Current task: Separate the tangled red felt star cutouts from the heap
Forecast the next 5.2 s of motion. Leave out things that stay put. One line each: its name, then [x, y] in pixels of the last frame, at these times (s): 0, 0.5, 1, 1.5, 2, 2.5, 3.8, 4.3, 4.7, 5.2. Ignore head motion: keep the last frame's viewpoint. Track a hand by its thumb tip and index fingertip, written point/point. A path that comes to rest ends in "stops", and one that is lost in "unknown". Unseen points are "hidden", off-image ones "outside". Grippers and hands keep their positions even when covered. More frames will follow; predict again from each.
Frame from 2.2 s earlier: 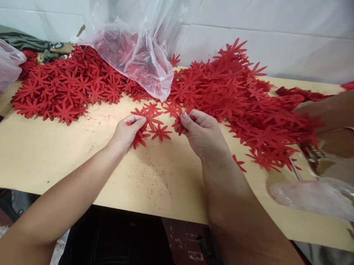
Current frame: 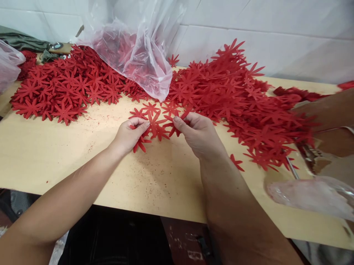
stack of red felt stars: [142, 137] [143, 138] [144, 134] [147, 123] [146, 125] [150, 130] [147, 135] [145, 137] [139, 134] [144, 137]
small bunch of red felt stars: [176, 124] [177, 119] [159, 120] hidden hidden hidden hidden hidden hidden hidden
red felt star cutout: hidden hidden hidden hidden hidden hidden [170, 121] [180, 125] [157, 129] [164, 128]
left hand: [150, 123]/[149, 127] [153, 128]/[151, 112] [157, 125]/[152, 122] [152, 118]/[148, 120] [156, 120]/[150, 115] [163, 123]/[153, 120] [160, 129]/[160, 120] [159, 114]/[158, 127] [149, 121]/[146, 121] [151, 124]/[150, 124]
right hand: [172, 116]/[178, 129] [171, 115]/[173, 120] [152, 122]/[147, 124] [166, 104]/[164, 109] [152, 114]/[153, 109] [155, 116]/[158, 110] [164, 116]/[166, 124] [166, 123]/[156, 124] [166, 127]/[155, 122] [151, 124]/[155, 130]

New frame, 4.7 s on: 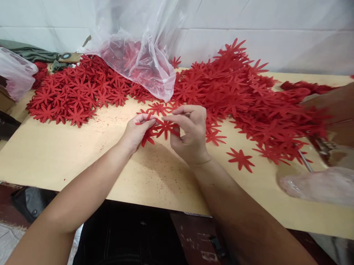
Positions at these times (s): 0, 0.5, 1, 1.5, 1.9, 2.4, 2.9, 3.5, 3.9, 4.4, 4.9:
stack of red felt stars: [148, 132] [152, 136] [157, 134] [163, 137] [166, 140] [161, 135] [157, 129] [166, 130] [163, 130] [166, 121] [169, 124]
left hand: [157, 120]/[154, 120] [159, 123]/[158, 123] [154, 130]/[160, 119] [166, 132]/[168, 119] [165, 137]/[165, 118] [160, 130]/[163, 125] [158, 122]/[155, 120] [163, 119]/[163, 118] [164, 122]/[162, 122] [155, 120]/[153, 120] [160, 121]/[163, 121]
right hand: [174, 125]/[164, 121] [160, 123]/[163, 129] [192, 113]/[217, 95] [161, 125]/[159, 119] [186, 113]/[178, 112] [156, 123]/[157, 127] [156, 128]/[157, 129] [162, 117]/[166, 130] [163, 119]/[163, 130] [169, 118]/[174, 122] [172, 112]/[174, 122]

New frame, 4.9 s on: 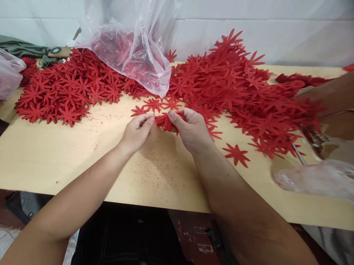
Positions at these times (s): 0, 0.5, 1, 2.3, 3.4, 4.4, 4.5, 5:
stack of red felt stars: [164, 121] [159, 120] [155, 117] [158, 127] [154, 131] [157, 124] stops
left hand: [155, 119]/[157, 118] [156, 120]/[152, 119] [151, 116]/[151, 118] [158, 121]/[152, 130] [159, 115]/[149, 129] [155, 124]/[156, 125] [154, 123]/[153, 124] [163, 123]/[157, 125]
right hand: [166, 109]/[169, 119] [162, 120]/[162, 122] [167, 116]/[166, 111] [166, 112]/[157, 114] [148, 129]/[147, 126] [188, 99]/[190, 114] [194, 95]/[193, 115] [164, 112]/[167, 126]

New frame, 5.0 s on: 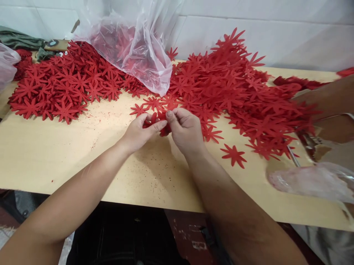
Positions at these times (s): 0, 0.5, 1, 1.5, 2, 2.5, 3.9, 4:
stack of red felt stars: [158, 123] [159, 122] [148, 118] [151, 120] [150, 123] [149, 122] [156, 123] [154, 124]
red felt star cutout: hidden hidden [170, 118] [169, 122] [169, 127] hidden hidden hidden
right hand: [165, 110]/[167, 125] [195, 100]/[202, 95] [166, 111]/[166, 118] [163, 115]/[163, 123] [163, 116]/[159, 128] [201, 98]/[205, 99] [171, 108]/[164, 112] [160, 116]/[157, 121]

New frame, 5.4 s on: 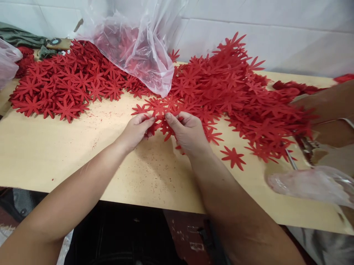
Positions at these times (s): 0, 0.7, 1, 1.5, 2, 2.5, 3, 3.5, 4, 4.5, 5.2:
stack of red felt stars: [152, 127] [157, 124] [152, 116] [160, 127] [163, 128] [157, 124] [161, 126] [162, 126] [159, 126] [158, 124] [159, 128]
left hand: [155, 118]/[156, 121] [159, 120]/[159, 119] [156, 117]/[155, 118] [164, 119]/[163, 128] [167, 126]/[169, 125] [165, 123]/[159, 131] [166, 120]/[163, 127] [165, 125]/[162, 128] [167, 115]/[158, 129] [164, 119]/[160, 127] [166, 124]/[160, 129]
right hand: [164, 114]/[171, 126] [163, 115]/[168, 129] [200, 100]/[207, 103] [161, 120]/[161, 121] [181, 106]/[183, 113] [163, 119]/[162, 120] [162, 116]/[168, 120] [178, 108]/[172, 115] [159, 122]/[160, 123] [190, 103]/[184, 102] [177, 108]/[171, 107]

